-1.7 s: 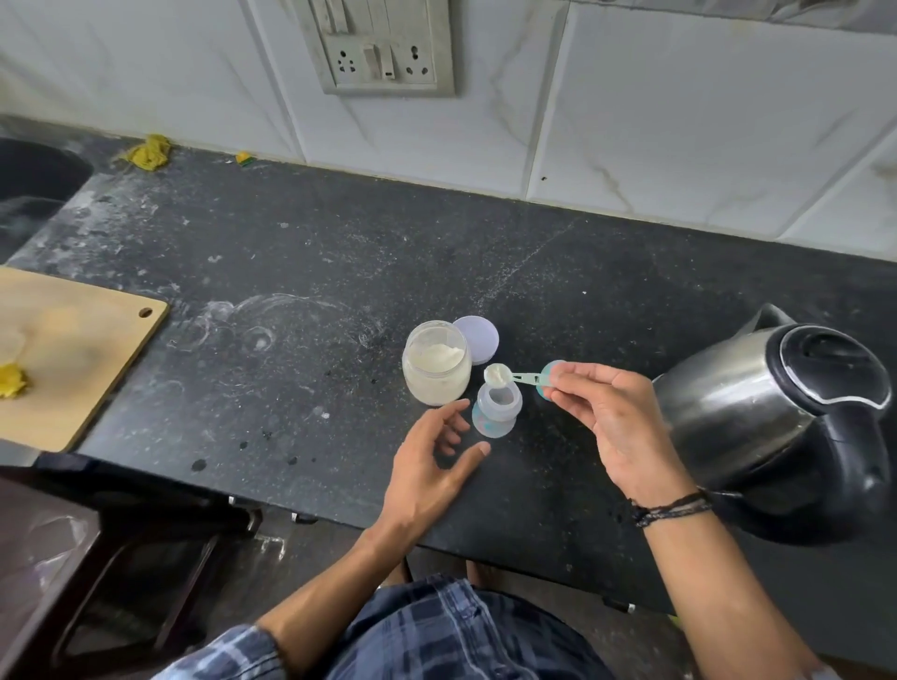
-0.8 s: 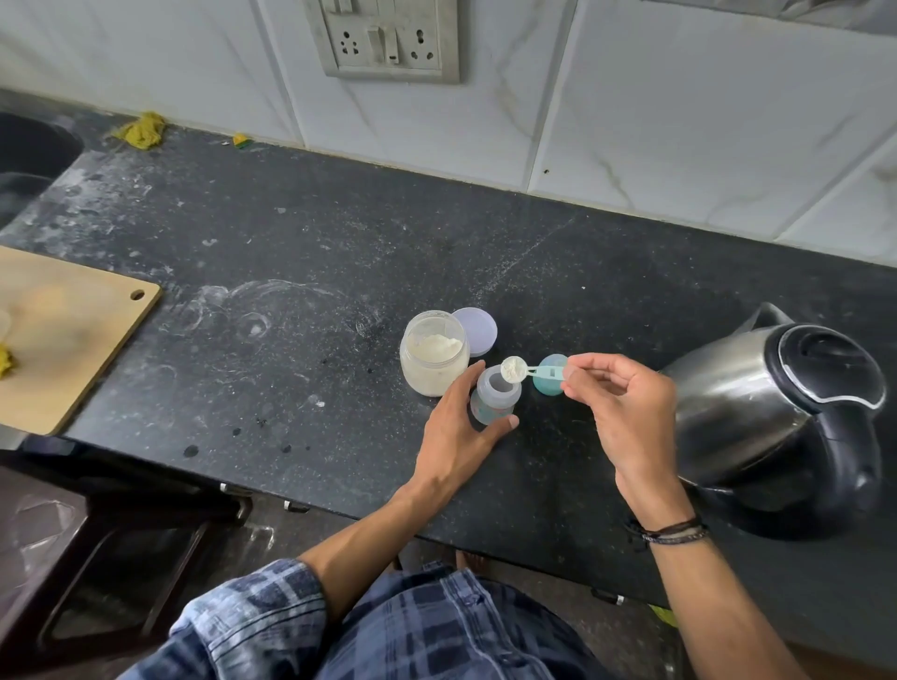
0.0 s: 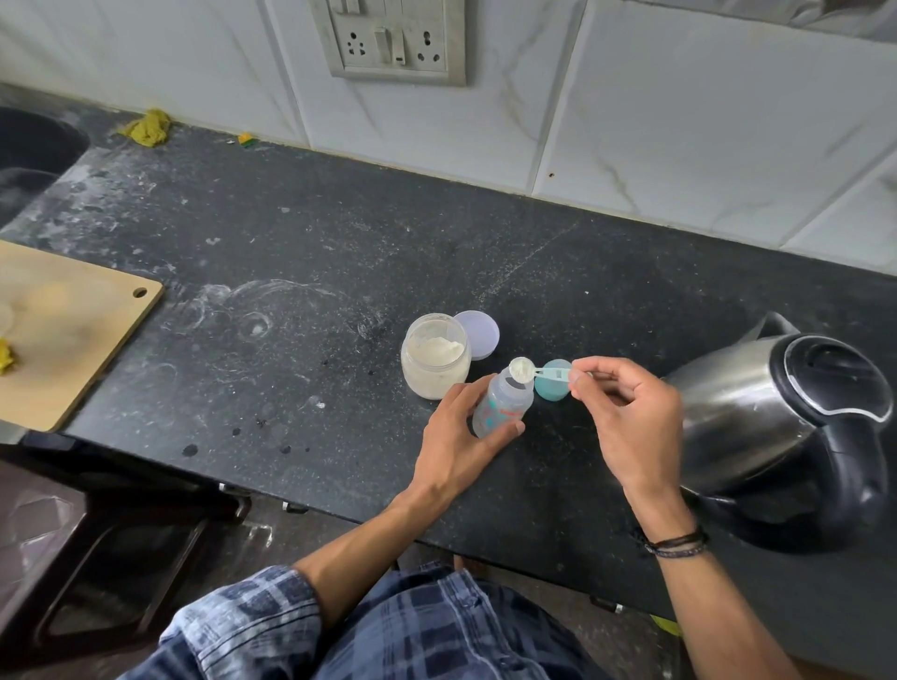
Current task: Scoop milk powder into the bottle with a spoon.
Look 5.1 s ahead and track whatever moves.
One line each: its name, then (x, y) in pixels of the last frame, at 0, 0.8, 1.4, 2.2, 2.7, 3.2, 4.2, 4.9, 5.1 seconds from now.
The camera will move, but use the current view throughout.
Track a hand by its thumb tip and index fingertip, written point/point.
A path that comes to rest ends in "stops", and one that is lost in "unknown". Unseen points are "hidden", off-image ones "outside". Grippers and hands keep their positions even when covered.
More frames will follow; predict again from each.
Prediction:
mint green measuring scoop: (538, 372) (537, 374) (533, 374) (533, 377) (533, 378) (542, 372) (545, 367) (551, 362) (564, 362)
right hand: (574, 372)/(573, 366) (576, 387)/(572, 374) (573, 395)/(572, 377) (573, 398)/(568, 382) (576, 398)/(568, 386) (589, 397)/(581, 386) (592, 396)/(583, 385) (588, 385)/(586, 374) (595, 387)/(604, 373)

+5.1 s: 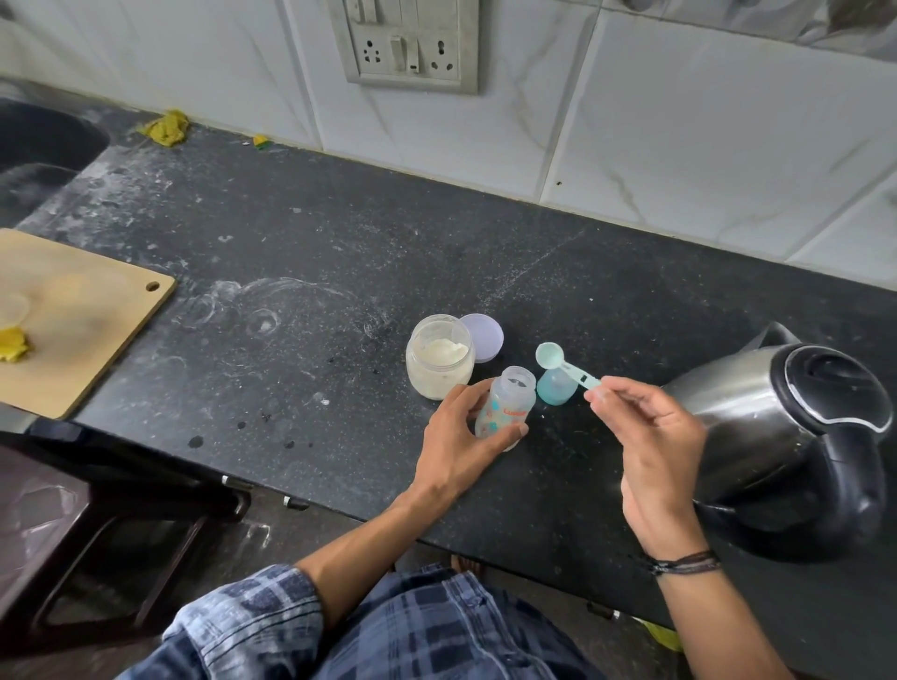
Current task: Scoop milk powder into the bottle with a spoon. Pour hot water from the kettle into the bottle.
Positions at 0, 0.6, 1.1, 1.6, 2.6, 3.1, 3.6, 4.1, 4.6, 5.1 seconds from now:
mint green measuring scoop: (566, 366) (529, 349) (454, 338) (439, 349) (449, 356) stops
teal bottle cap with clear cover: (556, 386) (556, 386) (556, 386) (556, 386) (556, 386) (555, 387) (575, 373) (548, 377) (567, 376) (560, 378)
left hand: (524, 426)/(505, 380) (512, 423)/(490, 379) (492, 437)/(466, 387) (460, 430)/(458, 388) (499, 434)/(485, 383) (507, 432)/(493, 384) (519, 425)/(506, 378) (529, 421)/(512, 376) stops
right hand: (597, 391)/(606, 377) (562, 368)/(566, 356) (481, 327)/(472, 326) (456, 320)/(443, 320) (558, 391)/(561, 363) (548, 405)/(547, 367) (555, 390)/(567, 345) (536, 400)/(535, 351) (552, 388)/(563, 357) (540, 384)/(555, 355)

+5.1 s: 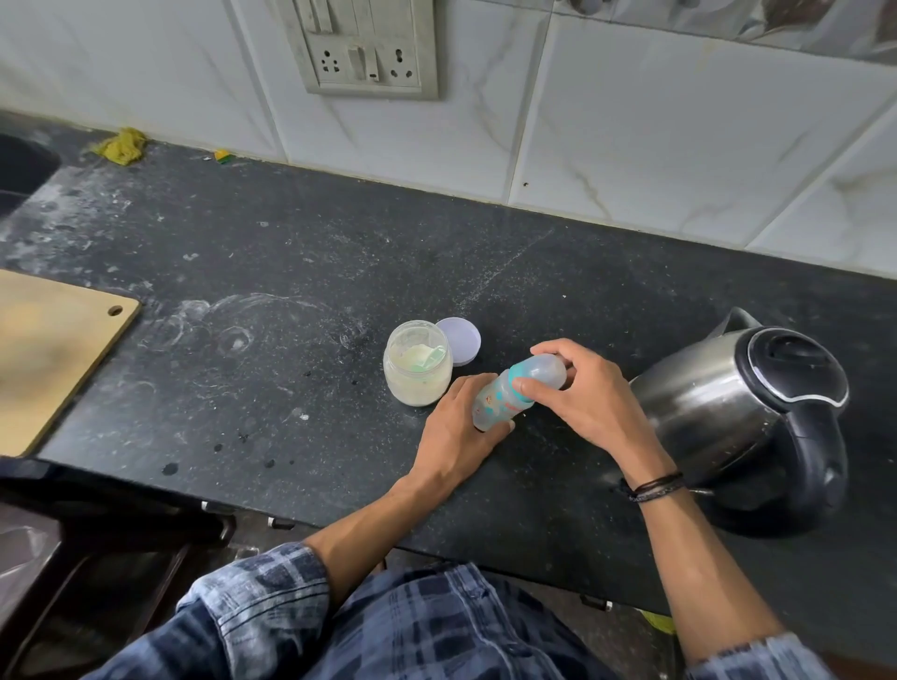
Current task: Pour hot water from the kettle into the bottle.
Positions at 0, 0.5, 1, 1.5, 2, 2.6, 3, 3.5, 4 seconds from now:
clear printed baby bottle: (496, 401) (505, 402) (508, 409) (497, 399) (502, 385) (577, 332) (619, 331) (639, 329) (613, 326)
teal bottle cap with clear cover: (535, 376) (556, 379) (565, 381) (560, 411) (553, 416) (560, 416) stops
steel electric kettle with black handle: (736, 416) (736, 416) (736, 416) (736, 416) (736, 416) (736, 416) (736, 416) (743, 413) (762, 416)
left hand: (511, 424)/(492, 376) (514, 428)/(506, 378) (520, 435)/(507, 385) (513, 426)/(490, 382) (521, 409)/(493, 366) (592, 362)/(589, 311) (631, 364)/(627, 311) (645, 358)/(649, 307) (616, 356)/(618, 308)
right hand: (518, 383)/(531, 353) (547, 410)/(536, 366) (555, 410)/(542, 366) (545, 431)/(557, 396) (535, 434)/(560, 374) (776, 459)/(761, 455) (759, 471)/(840, 471) (774, 455)/(775, 486) (834, 439)/(856, 457)

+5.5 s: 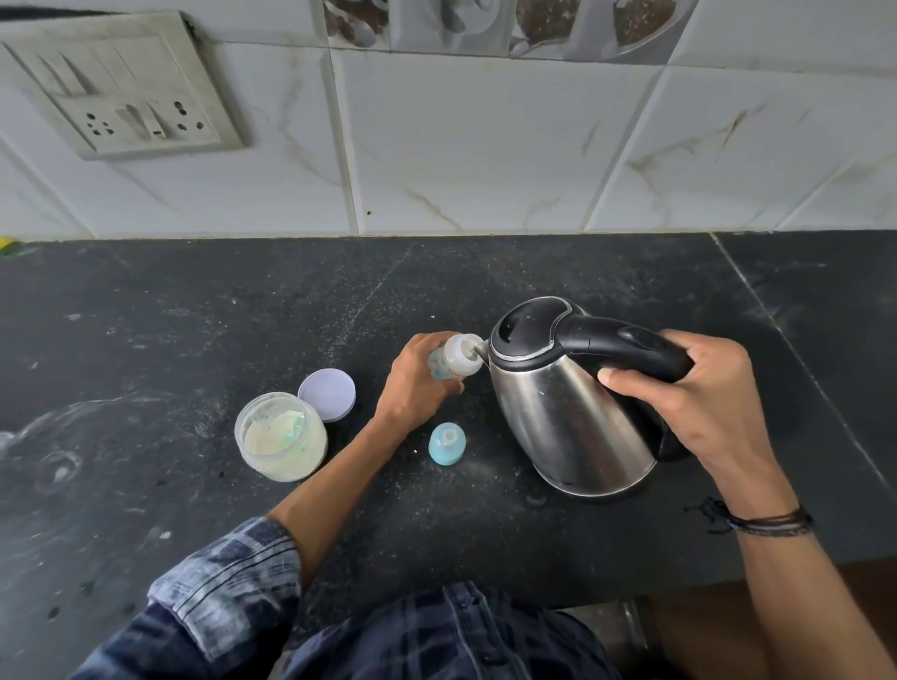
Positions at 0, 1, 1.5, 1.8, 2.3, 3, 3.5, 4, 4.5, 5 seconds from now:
left hand: (458, 389)/(460, 340) (457, 397)/(456, 346) (459, 399)/(458, 349) (459, 401)/(458, 352) stops
right hand: (605, 372)/(618, 367) (593, 358)/(616, 358) (588, 355)/(606, 347) (584, 359)/(605, 348) (588, 359)/(609, 350) (588, 357)/(609, 346) (581, 357)/(607, 348) (587, 357)/(617, 352) stops

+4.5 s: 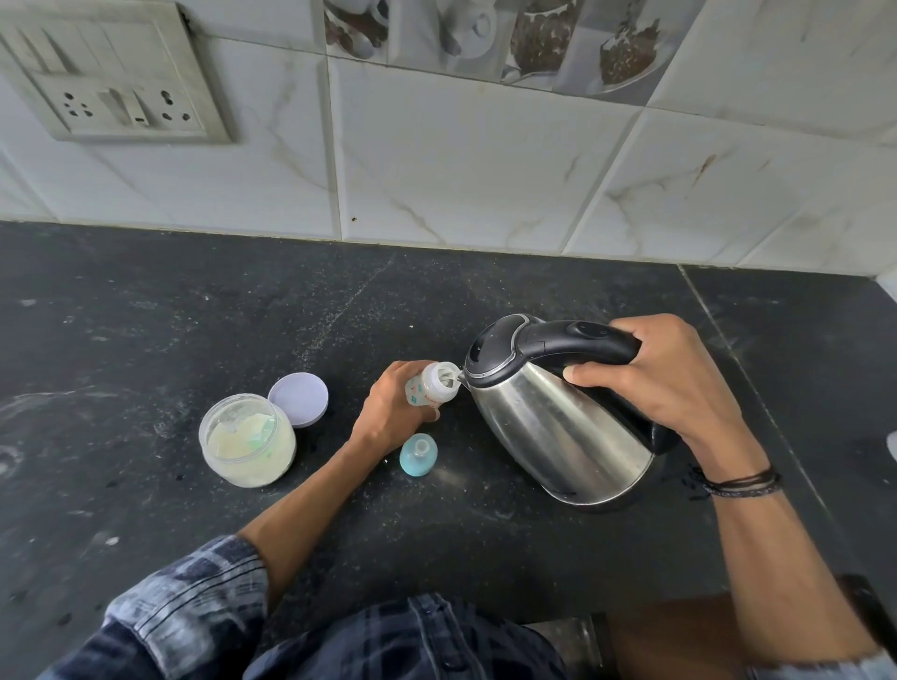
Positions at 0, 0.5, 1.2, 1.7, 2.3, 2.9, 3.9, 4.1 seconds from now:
steel electric kettle with black handle: (561, 409) (561, 411) (560, 412) (562, 408) (558, 407) (560, 408) (552, 396) (550, 384)
right hand: (562, 373)/(593, 373) (563, 375)/(591, 371) (562, 377)/(588, 373) (565, 374)/(590, 368) (570, 372)/(581, 362) (564, 372)/(584, 363) (600, 376)/(612, 368) (603, 372)/(620, 380)

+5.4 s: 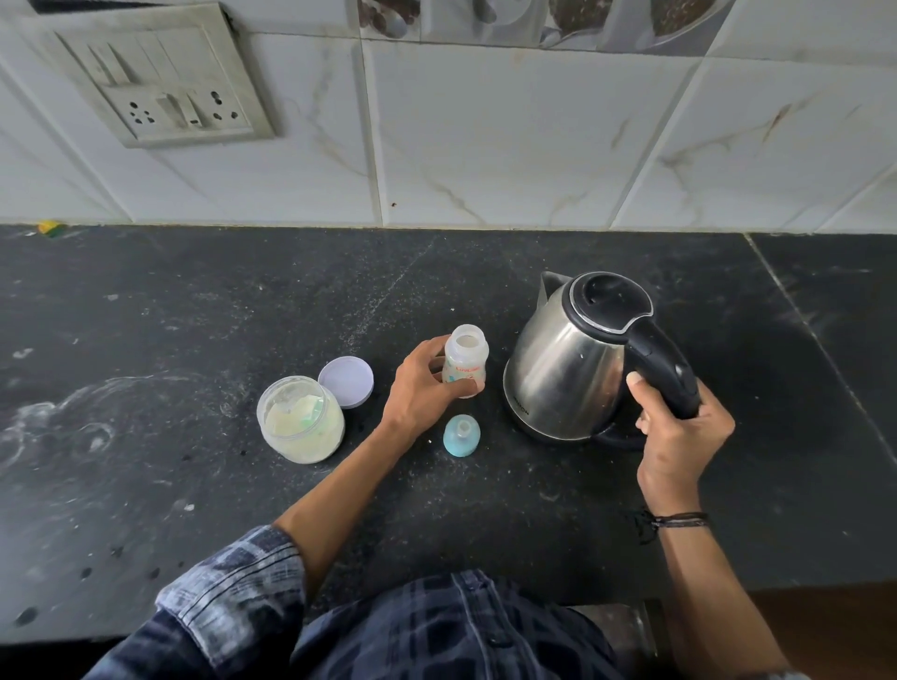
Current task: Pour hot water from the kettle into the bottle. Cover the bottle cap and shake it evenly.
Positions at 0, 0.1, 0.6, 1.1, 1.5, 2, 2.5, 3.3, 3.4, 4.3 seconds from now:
clear printed baby bottle: (464, 360) (464, 360) (453, 368) (430, 376) (410, 392) (433, 390) (430, 388) (427, 396) (426, 397) (416, 424)
steel electric kettle with black handle: (584, 358) (585, 360) (587, 364) (591, 366) (591, 366) (588, 361) (607, 389) (625, 399) stops
left hand: (474, 387)/(460, 343) (473, 387)/(461, 340) (463, 397)/(443, 350) (444, 404)/(420, 357) (425, 419)/(405, 373) (448, 422)/(425, 372) (446, 420)/(423, 373) (441, 428)/(420, 379) (441, 430)/(420, 380) (429, 456)/(405, 402)
right hand: (629, 373)/(646, 399) (632, 377)/(649, 401) (635, 388)/(661, 385) (457, 465)/(473, 410) (550, 415)/(553, 415) (639, 417)/(657, 411) (668, 451)/(679, 457) (684, 471)/(698, 476) (678, 470)/(700, 474) (457, 455)/(469, 409)

